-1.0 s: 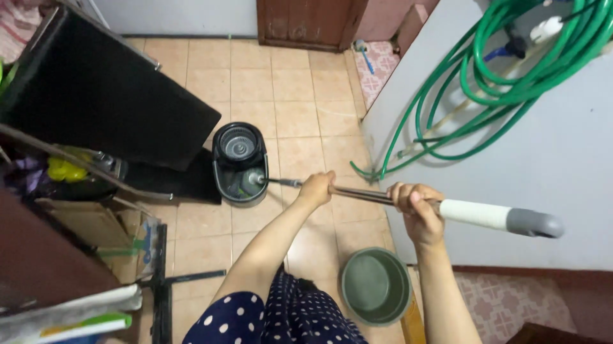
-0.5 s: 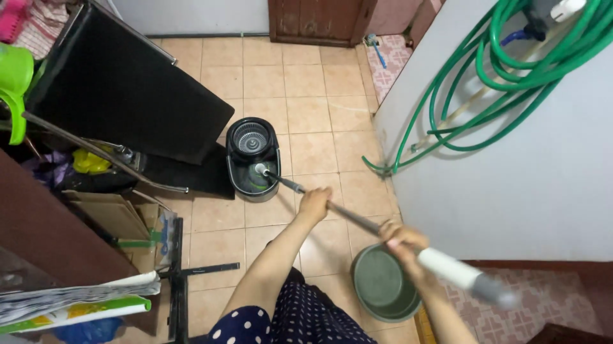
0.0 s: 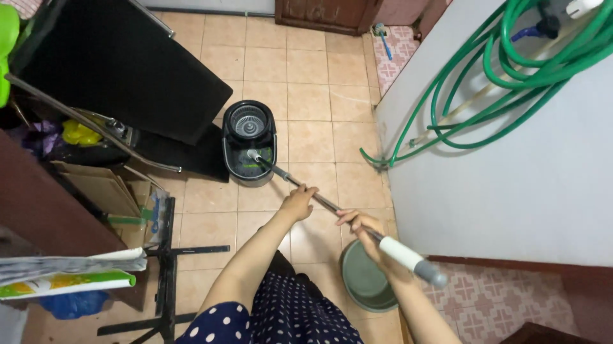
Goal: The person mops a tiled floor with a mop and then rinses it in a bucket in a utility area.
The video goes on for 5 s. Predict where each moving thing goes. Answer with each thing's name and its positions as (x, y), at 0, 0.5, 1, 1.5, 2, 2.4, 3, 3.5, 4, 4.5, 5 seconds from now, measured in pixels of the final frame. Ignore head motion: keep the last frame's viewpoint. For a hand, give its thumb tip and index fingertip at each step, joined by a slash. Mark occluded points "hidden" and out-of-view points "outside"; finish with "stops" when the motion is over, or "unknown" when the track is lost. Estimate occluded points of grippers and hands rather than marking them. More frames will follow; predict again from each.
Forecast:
spin mop with steel handle and white grip: (330, 206) (388, 223) (387, 214) (358, 225) (361, 202) (373, 222) (380, 221) (371, 221) (380, 217) (381, 193) (365, 216)
left hand: (311, 206)/(317, 188) (340, 207)/(341, 197) (331, 192)/(326, 191) (304, 210)/(309, 200) (309, 194)/(314, 184) (306, 197)/(303, 196) (314, 193)/(311, 190) (302, 196)/(305, 189) (308, 190)/(306, 187) (313, 170)/(315, 162) (300, 198)/(298, 187)
right hand: (352, 226)/(356, 234) (457, 250)/(445, 255) (492, 258)/(478, 258) (393, 241)/(385, 238) (358, 188)/(354, 191) (369, 210)/(368, 221) (409, 229)/(405, 240) (356, 210)/(366, 199) (404, 205)/(390, 216) (564, 268)/(495, 251) (360, 208)/(364, 210)

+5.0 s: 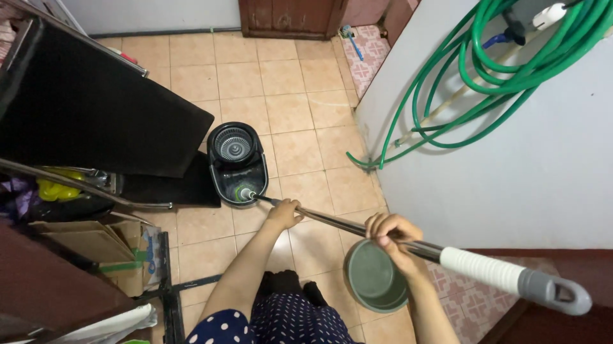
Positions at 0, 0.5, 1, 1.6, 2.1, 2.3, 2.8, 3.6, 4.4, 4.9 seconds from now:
spin mop with steel handle and white grip: (375, 234) (379, 239) (398, 234) (396, 235) (377, 226) (378, 229) (384, 225) (403, 218) (384, 221) (385, 221)
left hand: (303, 218)/(299, 207) (318, 218)/(316, 213) (319, 210)/(309, 207) (313, 210)/(308, 207) (298, 209)/(298, 203) (301, 212)/(303, 206) (307, 209)/(306, 209) (331, 199)/(331, 199) (304, 209)/(306, 204) (307, 203)/(304, 204)
right hand: (382, 243)/(383, 240) (370, 211)/(361, 220) (396, 225)/(391, 234) (385, 233)/(387, 242) (341, 212)/(346, 205) (358, 206)/(355, 216) (357, 207)/(357, 213) (485, 242)/(465, 242) (356, 199)/(354, 207) (352, 197)/(350, 202)

